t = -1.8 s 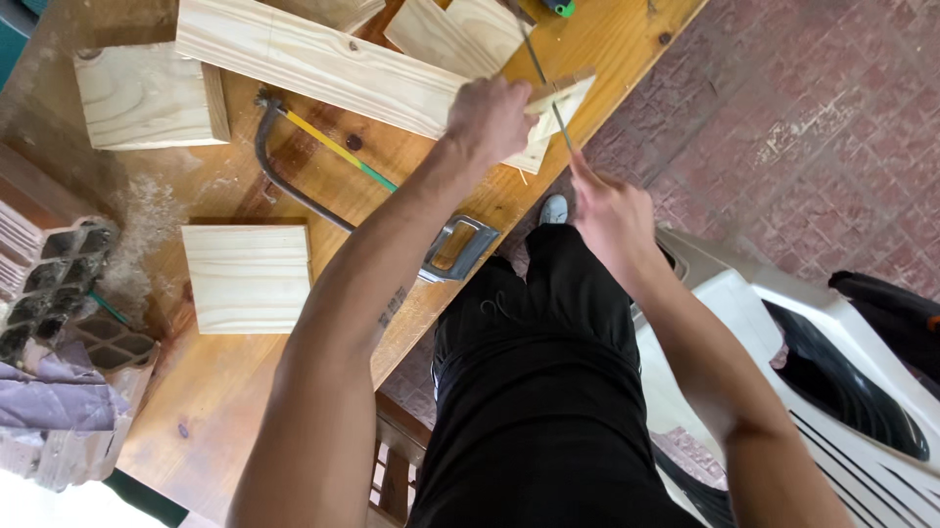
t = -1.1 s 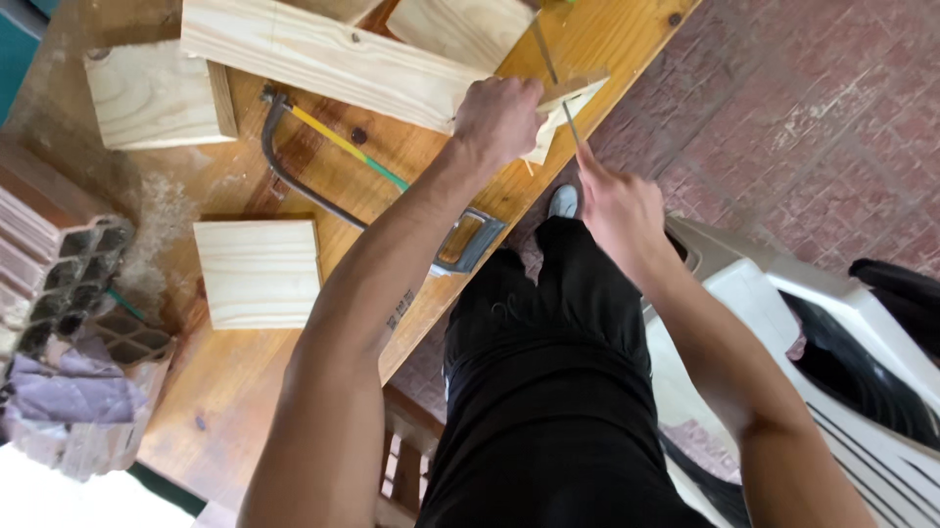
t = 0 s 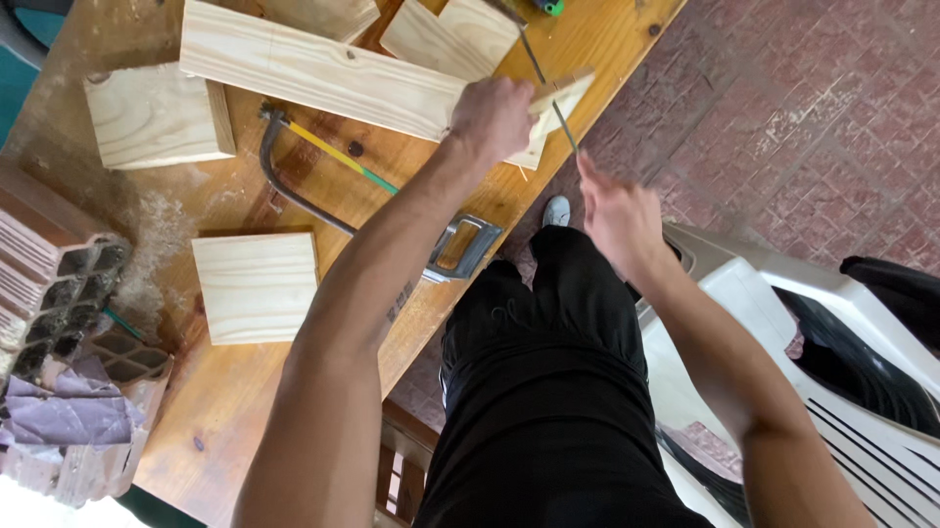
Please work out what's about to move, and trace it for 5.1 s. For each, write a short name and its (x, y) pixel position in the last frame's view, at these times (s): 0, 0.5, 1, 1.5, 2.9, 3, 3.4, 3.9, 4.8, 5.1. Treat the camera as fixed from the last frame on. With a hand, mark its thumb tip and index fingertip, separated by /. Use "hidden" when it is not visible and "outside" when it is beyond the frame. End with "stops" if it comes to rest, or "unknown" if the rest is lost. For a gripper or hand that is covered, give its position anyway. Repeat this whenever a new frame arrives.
small square pine board with a saw cut: (549, 111) (548, 109) (542, 107) (553, 111) (497, 170) (495, 173) (488, 185) (503, 195) (499, 183) (501, 182)
loose hacksaw blade: (566, 128) (551, 99) (555, 117) (557, 102) (485, 160) (482, 157) (473, 166) (492, 178) (487, 175) (486, 172)
left hand: (530, 119)/(517, 108) (534, 121)/(516, 109) (527, 116)/(511, 107) (536, 125)/(525, 119) (473, 194)/(464, 188) (467, 195)/(464, 184) (464, 200)/(464, 184) (475, 205)/(474, 197) (475, 198)/(465, 190) (476, 196)/(467, 184)
right hand: (597, 191)/(581, 154) (576, 158)/(554, 121) (592, 201)/(572, 164) (566, 151)/(554, 120) (506, 217)/(524, 225) (502, 229)/(518, 237) (492, 235)/(502, 214) (499, 243)/(502, 216) (503, 247)/(508, 210) (496, 219)/(496, 191)

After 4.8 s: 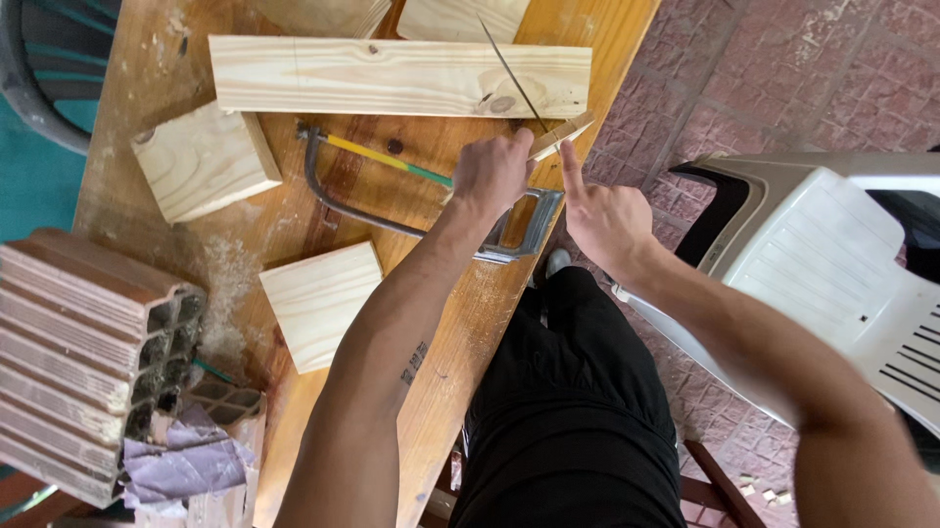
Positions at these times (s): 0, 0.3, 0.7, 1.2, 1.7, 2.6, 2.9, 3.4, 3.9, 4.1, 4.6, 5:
loose hacksaw blade: (546, 129) (546, 124) (548, 122) (559, 159) (553, 138) (563, 165) (560, 145) (566, 166) (553, 140) (564, 165) (561, 160) (568, 181)
right hand: (580, 201)/(575, 162) (566, 173)/(562, 141) (569, 178)/(556, 149) (589, 226)/(575, 199) (574, 206)/(560, 179) (603, 236)/(590, 210) (582, 209)/(577, 182) (599, 227)/(586, 206) (566, 189)/(560, 167) (592, 234)/(584, 212) (588, 231)/(578, 200) (601, 258)/(592, 231)

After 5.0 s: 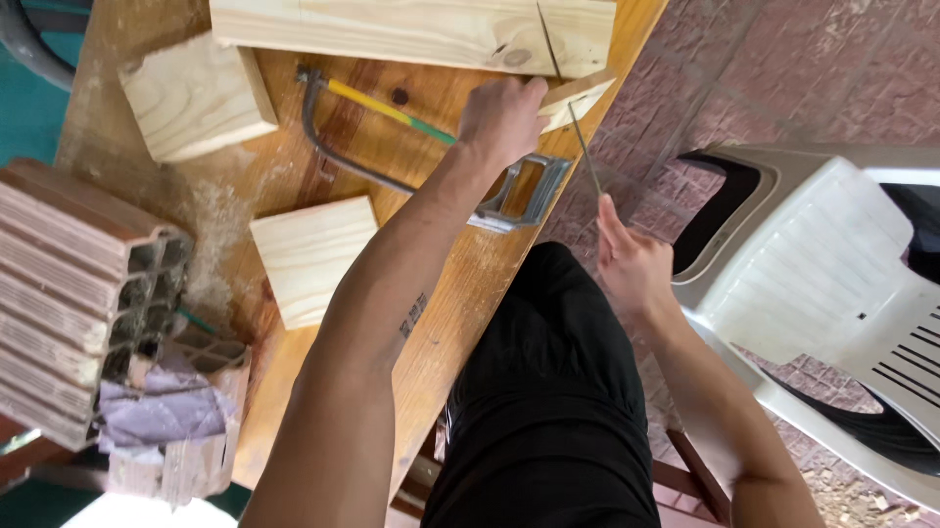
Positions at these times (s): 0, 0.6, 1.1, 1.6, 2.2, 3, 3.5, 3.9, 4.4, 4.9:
small square pine board with a saw cut: (570, 100) (576, 105) (572, 94) (574, 102) (569, 95) (572, 114) (569, 99) (572, 106) (582, 125) (572, 105)
loose hacksaw blade: (582, 142) (566, 94) (598, 175) (568, 100) (600, 184) (579, 133) (587, 155) (573, 118) (575, 120) (594, 163)
left hand: (546, 121)/(534, 102) (548, 118)/(538, 113) (546, 116)/(535, 99) (551, 125)/(537, 107) (544, 113)/(533, 94) (535, 117)/(533, 125) (547, 122)/(536, 101) (544, 125)/(535, 109) (543, 126)/(541, 134) (549, 127)/(538, 107)
right hand: (610, 227)/(604, 196) (579, 143)/(575, 110) (626, 267)/(622, 240) (584, 163)/(582, 127) (626, 270)/(620, 243) (607, 202)/(595, 175) (607, 232)/(603, 207) (585, 172)/(581, 149) (590, 185)/(584, 163) (616, 250)/(614, 227)

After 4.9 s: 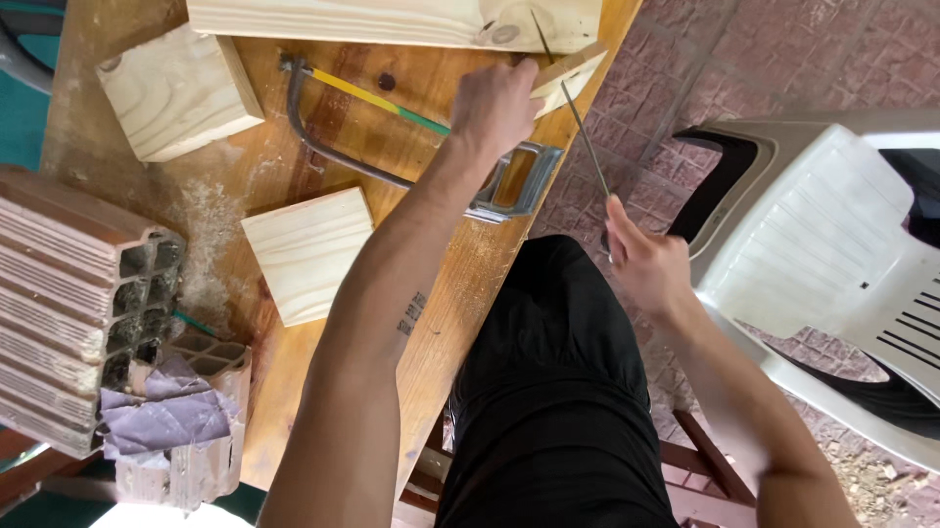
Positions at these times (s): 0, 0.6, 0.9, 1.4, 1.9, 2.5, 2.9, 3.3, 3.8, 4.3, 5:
small square pine board with a saw cut: (561, 81) (570, 74) (579, 92) (568, 85) (571, 92) (576, 88) (580, 95) (571, 89) (572, 79) (574, 86) (583, 100)
loose hacksaw blade: (586, 139) (603, 160) (578, 98) (603, 158) (592, 157) (584, 119) (583, 118) (594, 166) (570, 89) (575, 104) (572, 93)
left hand: (539, 105)/(527, 84) (545, 94)/(535, 72) (551, 103)/(542, 95) (540, 96)/(535, 76) (542, 98)/(532, 95) (548, 107)/(541, 84) (550, 116)/(540, 102) (541, 103)/(533, 91) (544, 100)/(533, 86) (548, 111)/(534, 97) (552, 115)/(542, 106)
right hand: (613, 227)/(609, 204) (640, 261)/(629, 234) (582, 156)/(586, 128) (635, 244)/(627, 220) (613, 250)/(606, 207) (601, 192)/(595, 154) (597, 184)/(592, 156) (616, 260)/(616, 224) (585, 150)/(582, 120) (581, 140)/(601, 160) (591, 152)/(593, 114)

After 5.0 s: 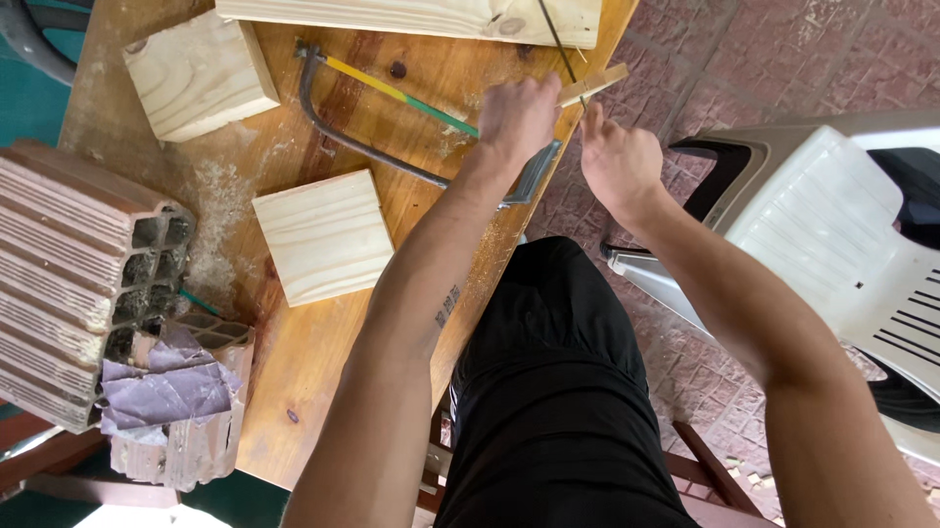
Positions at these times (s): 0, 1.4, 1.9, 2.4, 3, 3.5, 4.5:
small square pine board with a saw cut: (585, 88) (575, 67) (542, 149) (518, 100) (558, 79) (564, 75) (563, 73)
loose hacksaw blade: (574, 79) (645, 166) (621, 195) (592, 148) (580, 152) (588, 170) (591, 156)
left hand: (555, 102)/(545, 94) (565, 87)/(544, 66) (539, 140)/(515, 133) (523, 106)/(501, 99) (536, 98)/(528, 83) (543, 99)/(530, 80) (522, 92)/(527, 94)
right hand: (592, 135)/(594, 100) (680, 253)/(680, 232) (826, 159)/(738, 178) (626, 205)/(624, 179) (592, 207)/(592, 182) (603, 239)/(607, 217) (630, 223)/(615, 204)

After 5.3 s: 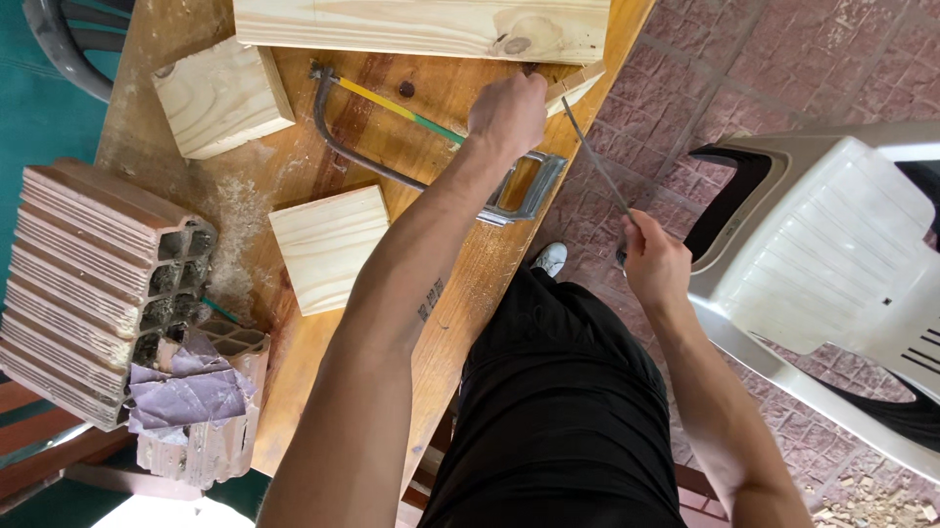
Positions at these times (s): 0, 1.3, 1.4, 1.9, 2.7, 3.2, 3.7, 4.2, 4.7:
loose hacksaw blade: (599, 167) (585, 104) (586, 108) (607, 77) (636, 163) (584, 130) (591, 121) (582, 116) (593, 140)
left hand: (527, 107)/(531, 112) (547, 104)/(538, 79) (548, 107)/(536, 79) (546, 126)/(533, 110) (532, 123)/(524, 115) (536, 124)/(526, 116) (535, 126)/(526, 118) (528, 118)/(528, 107) (535, 114)/(523, 101)
right hand: (629, 226)/(627, 214) (609, 157)/(604, 130) (613, 155)/(604, 135) (624, 140)/(624, 143) (685, 139)/(654, 129) (583, 128)/(581, 112) (591, 121)/(582, 109) (583, 126)/(573, 105) (612, 180)/(609, 161)

